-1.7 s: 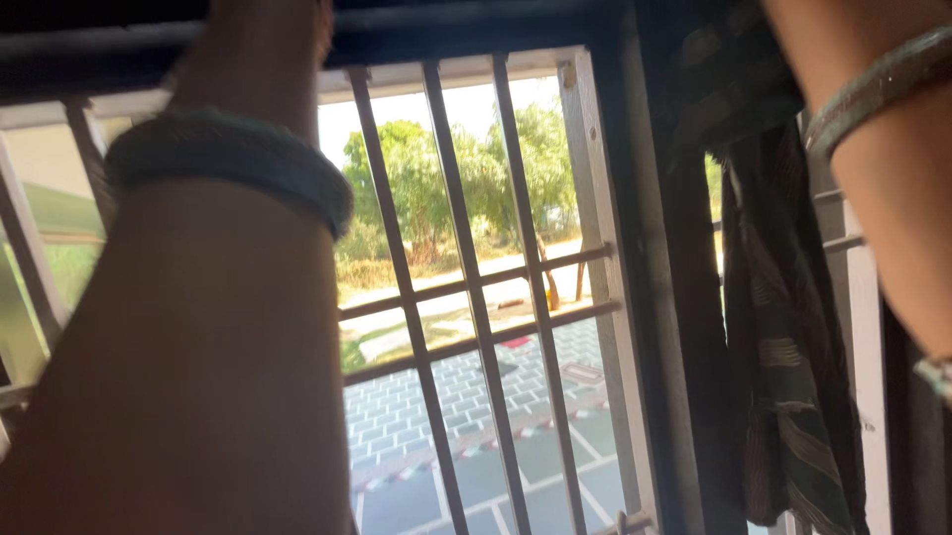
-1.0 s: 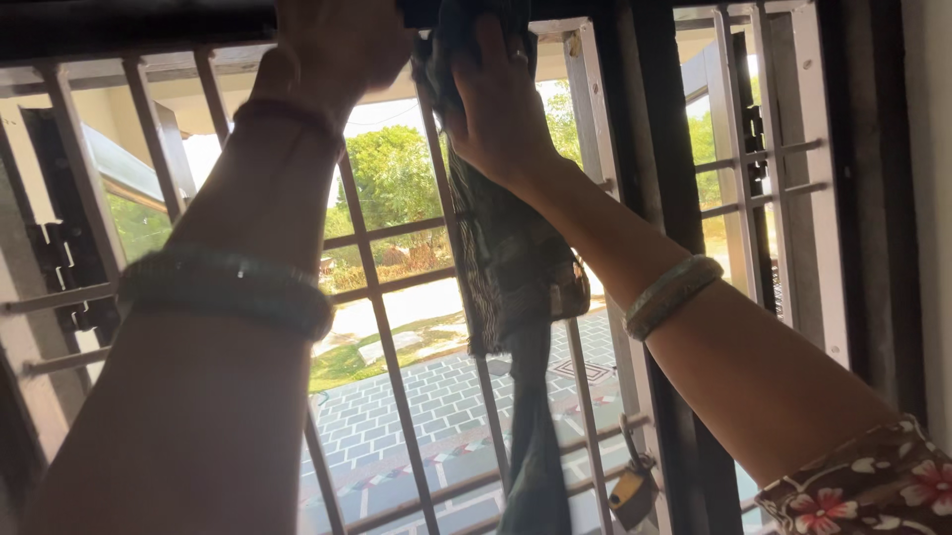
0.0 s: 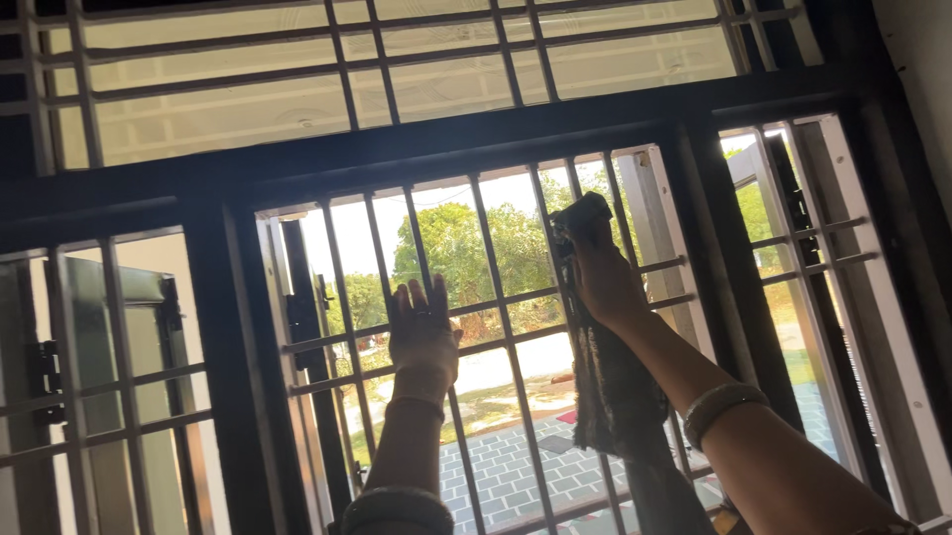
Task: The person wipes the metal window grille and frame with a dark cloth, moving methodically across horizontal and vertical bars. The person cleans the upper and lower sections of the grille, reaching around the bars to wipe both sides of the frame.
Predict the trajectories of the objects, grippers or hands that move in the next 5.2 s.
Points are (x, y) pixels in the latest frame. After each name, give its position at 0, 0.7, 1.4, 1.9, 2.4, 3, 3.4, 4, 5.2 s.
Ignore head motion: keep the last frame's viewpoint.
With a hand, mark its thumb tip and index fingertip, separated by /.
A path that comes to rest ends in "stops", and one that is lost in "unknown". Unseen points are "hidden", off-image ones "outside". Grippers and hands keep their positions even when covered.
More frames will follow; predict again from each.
dark cloth: (613, 364) (608, 369) (525, 284) (365, 305) (369, 421) (334, 322) (361, 295) (389, 340) (501, 276)
left hand: (460, 329)/(434, 273) (459, 327)/(434, 277) (498, 338)/(476, 317) (349, 212)/(350, 179) (298, 318)/(265, 257) (287, 234)/(299, 220) (288, 256)/(279, 219) (280, 267)/(276, 222) (282, 272)/(281, 233)
right hand: (575, 256)/(569, 224) (574, 258)/(567, 225) (516, 130)/(532, 85) (367, 242)/(354, 181) (356, 327)/(332, 310) (314, 283)/(268, 218) (372, 196)/(354, 164) (321, 224)/(312, 210) (421, 201)/(413, 186)

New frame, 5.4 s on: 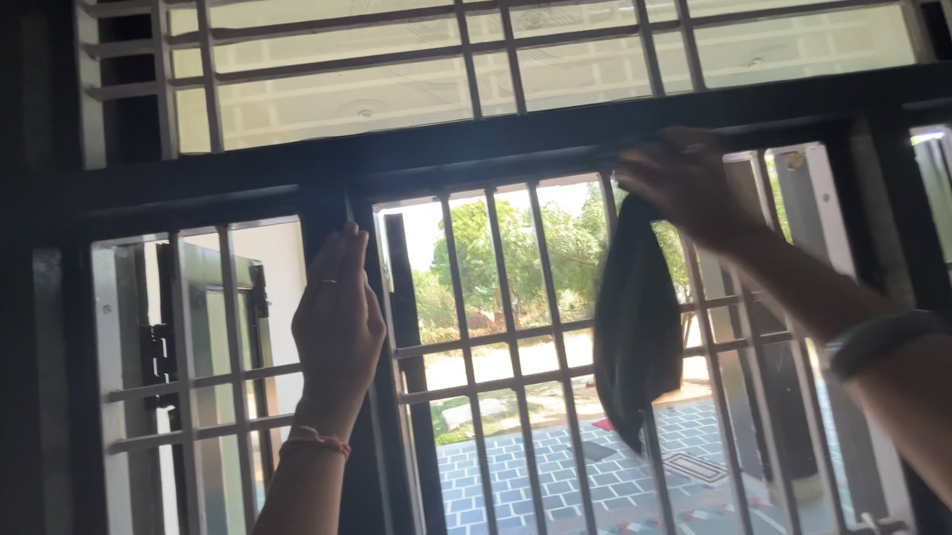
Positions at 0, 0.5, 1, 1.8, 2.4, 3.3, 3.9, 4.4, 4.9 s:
dark cloth: (637, 312) (617, 302) (707, 261) (791, 374) (798, 419) (778, 459) (690, 230) (693, 240) (695, 243)
left hand: (359, 278)/(365, 238) (509, 291)/(528, 234) (614, 256)/(603, 213) (625, 244)/(631, 201) (605, 262)/(624, 210) (671, 285)/(640, 234) (667, 244)/(652, 228) (723, 272)/(669, 254) (689, 269)/(677, 249)
right hand: (633, 194)/(624, 173) (570, 219)/(546, 184) (631, 173)/(620, 158) (785, 291)/(772, 252) (760, 315)/(748, 276) (770, 337)/(751, 298) (693, 238)/(712, 202) (693, 253)/(726, 215) (697, 261)/(727, 233)

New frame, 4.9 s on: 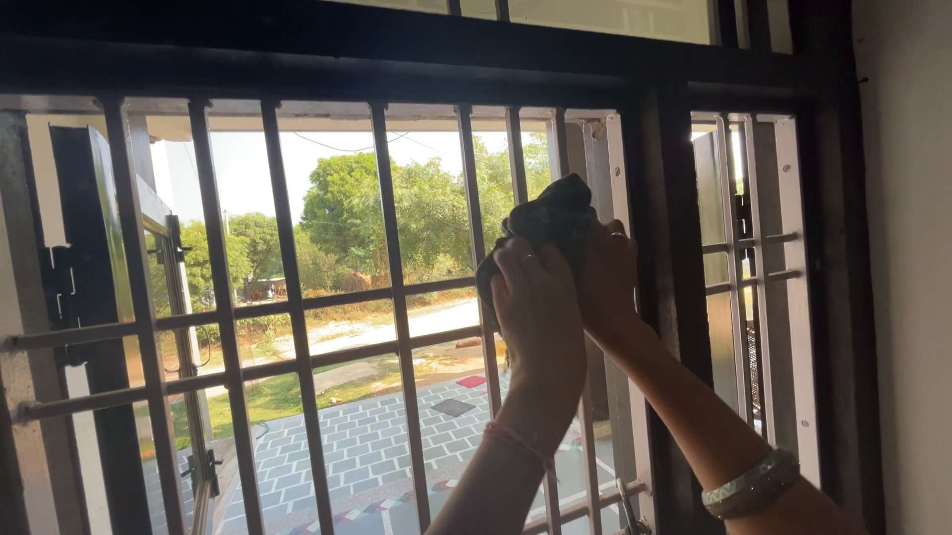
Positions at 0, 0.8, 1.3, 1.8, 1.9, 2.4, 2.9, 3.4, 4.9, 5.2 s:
dark cloth: (547, 223) (527, 161) (487, 198) (483, 234) (484, 228) (467, 280) (471, 268) (477, 252) (465, 293) (462, 286)
left hand: (538, 252)/(528, 229) (496, 215)/(463, 193) (486, 255)/(460, 233) (462, 280)/(446, 252) (463, 266)/(439, 223) (427, 256)/(433, 237) (431, 256)/(433, 226) (421, 252)/(414, 206) (431, 286)/(417, 235) (436, 288)/(413, 240)
right hand: (550, 242)/(579, 215) (540, 172)/(574, 131) (483, 223)/(525, 184) (482, 248)/(529, 212) (477, 206)/(527, 177) (492, 219)/(537, 184) (491, 193)/(543, 154) (519, 191)/(550, 151) (481, 226)/(510, 189) (474, 196)/(503, 171)

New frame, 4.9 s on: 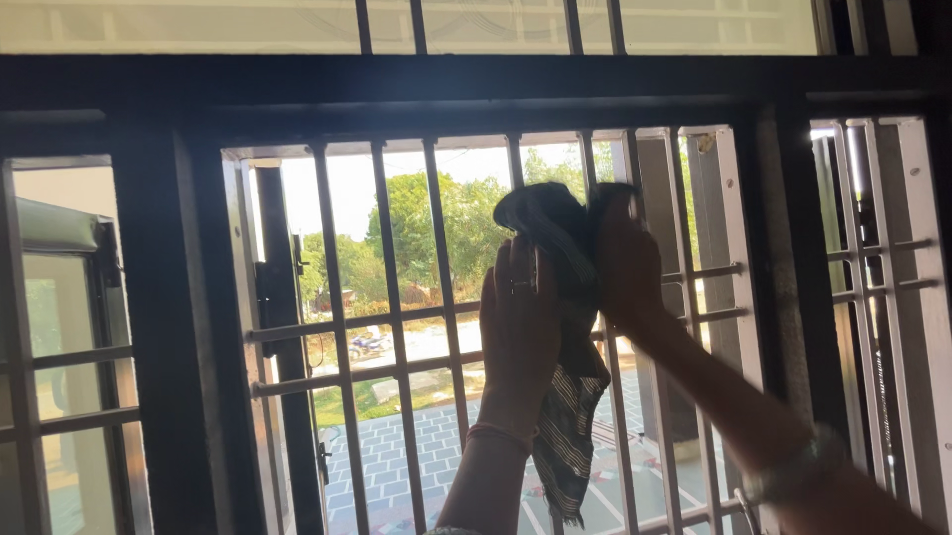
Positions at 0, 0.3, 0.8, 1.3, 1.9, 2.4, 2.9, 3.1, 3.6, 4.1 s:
dark cloth: (568, 297) (566, 290) (564, 299) (504, 184) (506, 246) (504, 256) (501, 297) (492, 286) (438, 259) (449, 279)
left hand: (545, 288)/(535, 242) (550, 291)/(532, 246) (543, 313)/(535, 262) (506, 251)/(462, 205) (524, 285)/(516, 287) (516, 305)/(500, 295) (493, 335)/(485, 326) (463, 307)/(450, 293) (439, 310)/(419, 303) (450, 316)/(420, 309)
right hand: (583, 235)/(613, 199) (579, 207)/(608, 183) (586, 220)/(602, 201) (511, 211)/(527, 157) (558, 209)/(512, 212) (483, 253)/(507, 205) (497, 282)/(514, 247) (509, 266)/(523, 223) (452, 266)/(492, 199) (463, 274)/(489, 225)

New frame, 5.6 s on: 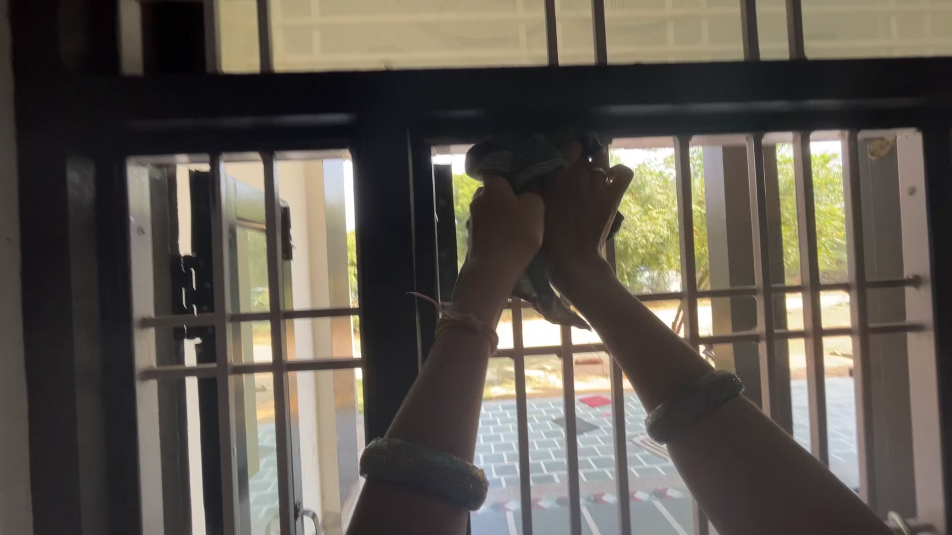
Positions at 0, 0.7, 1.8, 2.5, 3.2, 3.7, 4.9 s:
dark cloth: (528, 171) (461, 198) (405, 251) (484, 299) (505, 400) (502, 397) (488, 450)
left hand: (531, 203)/(515, 191) (446, 246)/(421, 216) (454, 315)/(375, 262) (435, 295)/(400, 247) (465, 288)/(463, 275) (488, 311)/(447, 269) (467, 333)/(458, 321)
right hand: (531, 180)/(547, 159) (489, 167)/(526, 119) (382, 197)/(389, 145) (514, 246)/(529, 234) (490, 290)/(483, 272) (504, 295)/(499, 265) (481, 359)/(465, 308)

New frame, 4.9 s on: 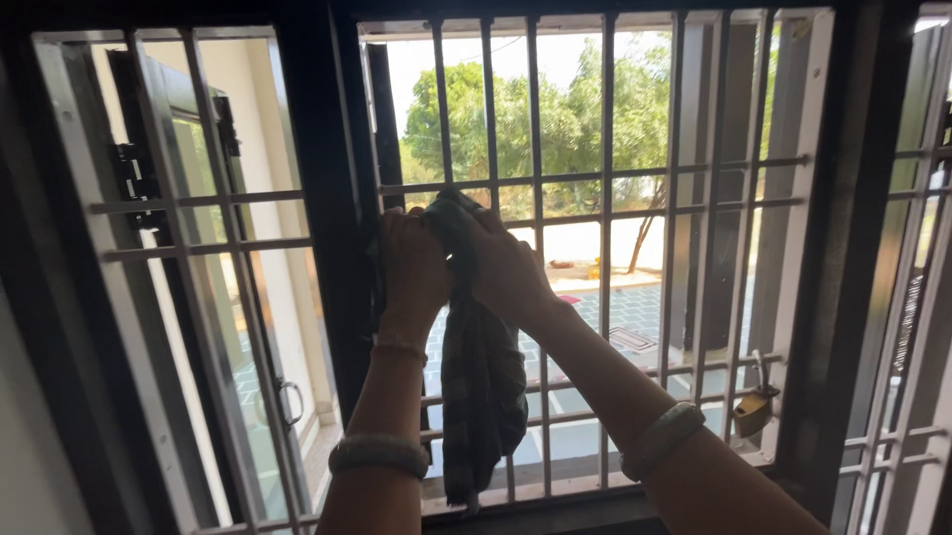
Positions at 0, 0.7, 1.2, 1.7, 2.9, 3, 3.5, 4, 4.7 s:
dark cloth: (476, 342) (487, 324) (510, 344) (526, 282) (554, 272) (554, 283) (603, 211) (588, 276) (605, 292)
left hand: (454, 238)/(444, 226) (484, 216)/(480, 183) (482, 282)/(483, 272) (513, 247)/(514, 195) (539, 229)/(534, 222) (534, 249)/(536, 227) (604, 223)/(587, 154) (572, 298)/(566, 254) (589, 222)/(589, 215)
right hand: (468, 260)/(451, 211) (493, 209)/(499, 156) (534, 279)/(530, 251) (555, 236)/(548, 188) (547, 221)/(548, 201) (556, 231)/(552, 206) (615, 194)/(637, 151) (598, 238)/(603, 194) (617, 223)/(621, 197)

